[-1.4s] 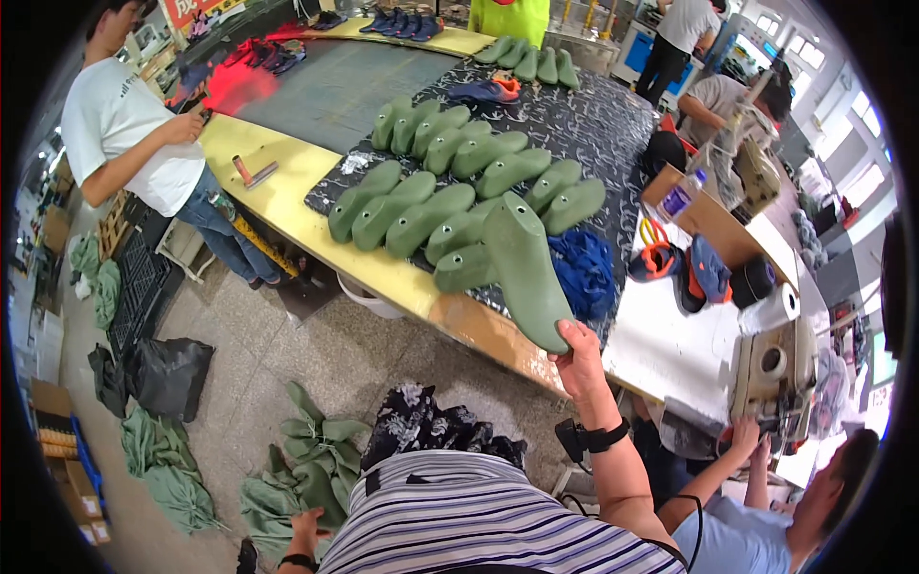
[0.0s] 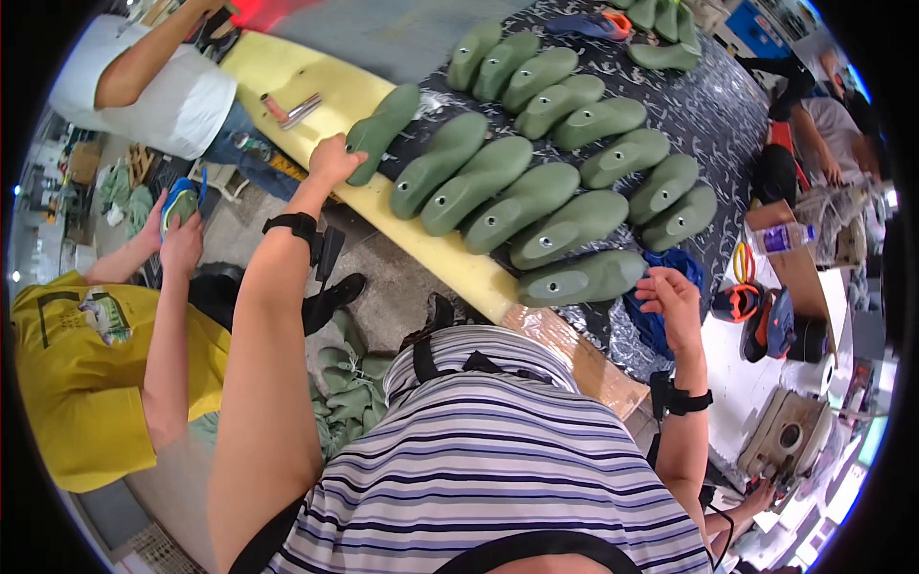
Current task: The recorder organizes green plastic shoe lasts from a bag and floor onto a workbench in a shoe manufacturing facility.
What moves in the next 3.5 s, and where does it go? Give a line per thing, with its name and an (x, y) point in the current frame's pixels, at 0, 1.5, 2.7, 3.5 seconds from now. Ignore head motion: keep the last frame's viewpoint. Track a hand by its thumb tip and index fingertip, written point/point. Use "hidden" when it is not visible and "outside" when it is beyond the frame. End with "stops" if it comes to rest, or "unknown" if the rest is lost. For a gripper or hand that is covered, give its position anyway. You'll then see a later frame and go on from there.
green plastic shoe last: (381, 132) (373, 115) stops
green plastic shoe last: (520, 205) (529, 198) (473, 181) (486, 186)
green plastic shoe last: (570, 228) (584, 226) (524, 198) (532, 203)
green plastic shoe last: (582, 278) (577, 286) (707, 74) (707, 74)
green plastic shoe last: (679, 218) (679, 218) (663, 239) (751, 186)
left hand: (363, 156)/(344, 146) (545, 247)/(531, 220) (488, 238)/(471, 214) (516, 236)/(495, 216)
right hand: (658, 276)/(648, 272) (616, 273)/(624, 266) (691, 199)/(696, 207) (776, 230)/(768, 227)

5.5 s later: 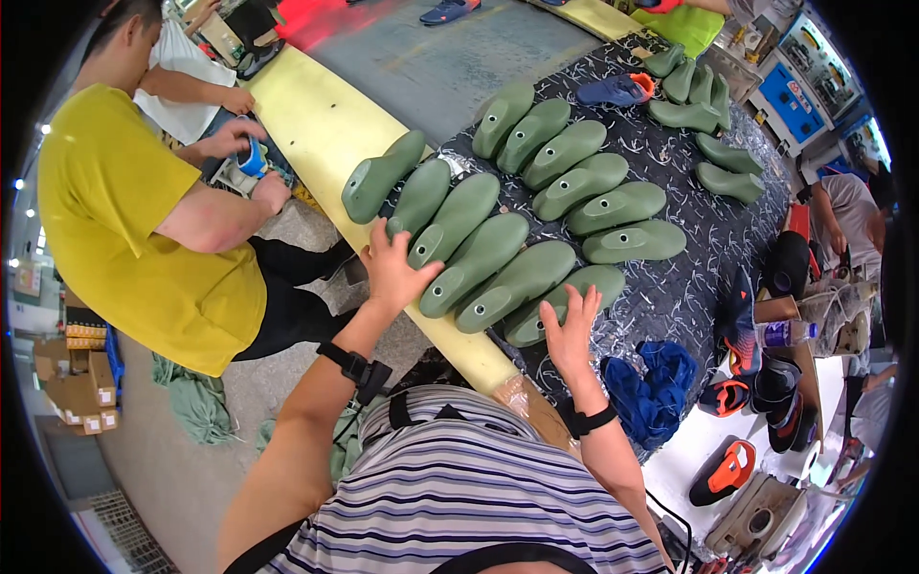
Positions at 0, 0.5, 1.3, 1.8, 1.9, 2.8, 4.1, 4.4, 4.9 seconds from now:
green plastic shoe last: (382, 175) (367, 158) (325, 135) (325, 135) (325, 135) (325, 135) (325, 135) hidden hidden
green plastic shoe last: (418, 199) (399, 171) (350, 139) (350, 139) (350, 139) (350, 139) (350, 139) hidden hidden
green plastic shoe last: (455, 218) (433, 187) (386, 139) (386, 139) (386, 139) (386, 139) (386, 139) hidden hidden
green plastic shoe last: (475, 263) (475, 263) (483, 256) (424, 202) (406, 184) (384, 194) (384, 194) hidden hidden
green plastic shoe last: (517, 284) (517, 284) (523, 284) (457, 227) (442, 204) (426, 188) (426, 188) hidden hidden
green plastic shoe last: (564, 303) (564, 304) (567, 304) (567, 305) (568, 306) (460, 214) (425, 230) hidden hidden
left hand: (432, 261)/(405, 235) (406, 220)/(383, 201) (491, 326)/(473, 291) (428, 256)/(408, 235) (419, 230)/(398, 213) (442, 247)/(428, 223) (364, 505)/(366, 503) (371, 520)/(374, 518) (415, 566)/(419, 564)
right hand: (542, 308)/(570, 286) (547, 317)/(573, 295) (543, 314)/(573, 291) (539, 310)/(567, 288) (540, 308)/(567, 288) (504, 294)/(513, 272) (408, 437)/(415, 430) (410, 441)/(413, 435) (371, 454)/(377, 451)

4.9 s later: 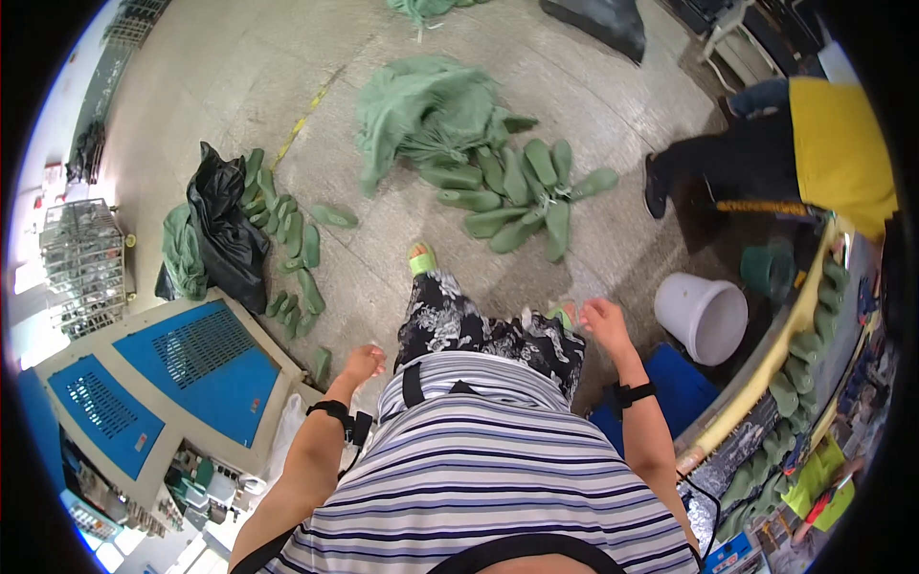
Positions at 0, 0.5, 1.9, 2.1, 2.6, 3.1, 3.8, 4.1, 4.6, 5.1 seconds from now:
green woven sack: (427, 115) (427, 115) (415, 113) (383, 78) (392, 119) (414, 88) (410, 87) (405, 84) (411, 80) (402, 100)
left hand: (380, 356)/(384, 357) (289, 277)/(291, 276) (307, 137)/(306, 143) (352, 83)/(352, 97) (392, 98)/(393, 104) (348, 101)/(344, 104) (351, 109)/(347, 113) (344, 107)/(345, 110) (366, 85)/(367, 85) (379, 93)/(379, 112)
right hand: (586, 308)/(582, 308) (417, 188)/(419, 193) (384, 122)/(385, 130) (359, 89)/(355, 96) (318, 167)/(316, 173) (383, 135)/(367, 130) (412, 134)/(420, 134) (409, 125)/(412, 119) (431, 114)/(433, 107) (389, 117)/(398, 125)

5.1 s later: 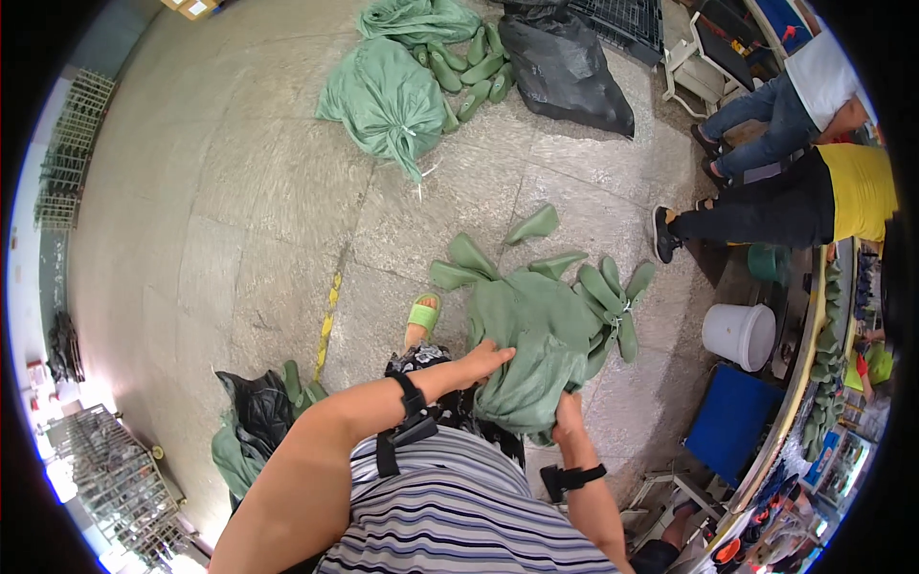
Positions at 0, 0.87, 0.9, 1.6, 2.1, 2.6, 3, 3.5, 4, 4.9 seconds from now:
green woven sack: (531, 344) (560, 407) (560, 408) (520, 374) (519, 368) (503, 391) (500, 384) (501, 379) (517, 364) (524, 391)
left hand: (516, 352)/(501, 355) (523, 390)/(517, 387) (524, 389)/(518, 387) (505, 404)/(497, 403) (510, 441)/(500, 442) (495, 379)/(496, 373) (478, 385)/(478, 384) (486, 355)/(478, 363) (500, 339)/(495, 342) (532, 408)/(533, 396)
right hand: (551, 383)/(547, 376) (604, 428)/(593, 413) (609, 431)/(600, 414) (547, 421)/(532, 413) (515, 394)/(503, 395) (513, 437)/(511, 426) (554, 334)/(553, 343) (535, 385)/(534, 379) (545, 395)/(541, 391) (504, 453)/(503, 449)

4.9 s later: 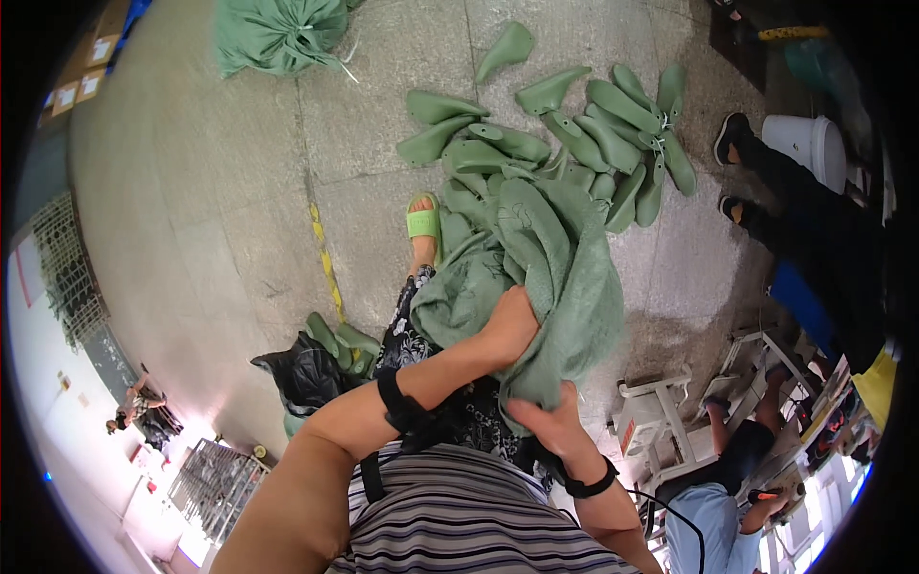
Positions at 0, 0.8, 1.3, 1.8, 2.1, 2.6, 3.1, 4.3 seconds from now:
green woven sack: (531, 287) (544, 136) (264, 232) hidden hidden hidden hidden hidden
left hand: (556, 308)/(556, 285) (494, 355)/(513, 314) (236, 314)/(225, 300) (318, 244)/(320, 229) (452, 279)/(462, 255) (643, 342)/(648, 319) (761, 389)/(764, 377) (850, 366)/(849, 369)
right hand: (511, 409)/(513, 398) (514, 335)/(506, 311) (478, 331)/(484, 322) (536, 409)/(540, 400) (579, 408)/(580, 401) (623, 443)/(621, 436) (669, 434)/(663, 428) (685, 428)/(677, 424)

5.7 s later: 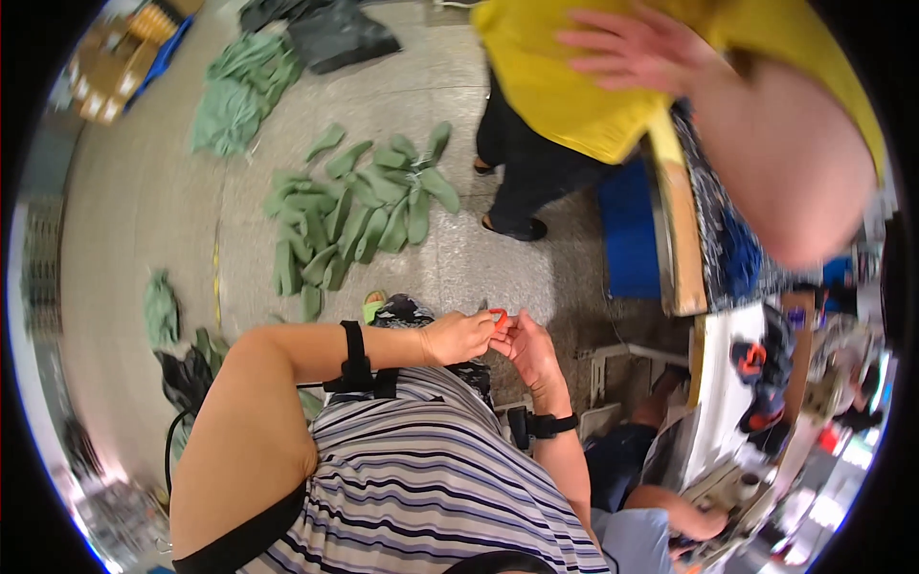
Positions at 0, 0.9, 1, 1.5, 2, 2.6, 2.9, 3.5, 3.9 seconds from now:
orange and yellow scissors: (498, 321) (402, 228) (422, 222) (447, 192) (448, 201) (438, 221) (420, 241) (439, 274) (443, 282)
left hand: (487, 341)/(483, 334) (334, 316)/(329, 305) (341, 320)/(337, 311) (371, 337)/(363, 325) (364, 328)/(359, 316) (375, 291)/(374, 286) (413, 193)/(415, 195) (428, 181)/(431, 186) (423, 176)/(425, 184)
right hand: (530, 307)/(501, 319) (386, 215)/(399, 238) (404, 219)/(430, 222) (437, 193)/(460, 187) (446, 200)/(456, 200) (423, 217)/(435, 229) (413, 236)/(411, 250) (425, 279)/(429, 277) (430, 287)/(432, 285)

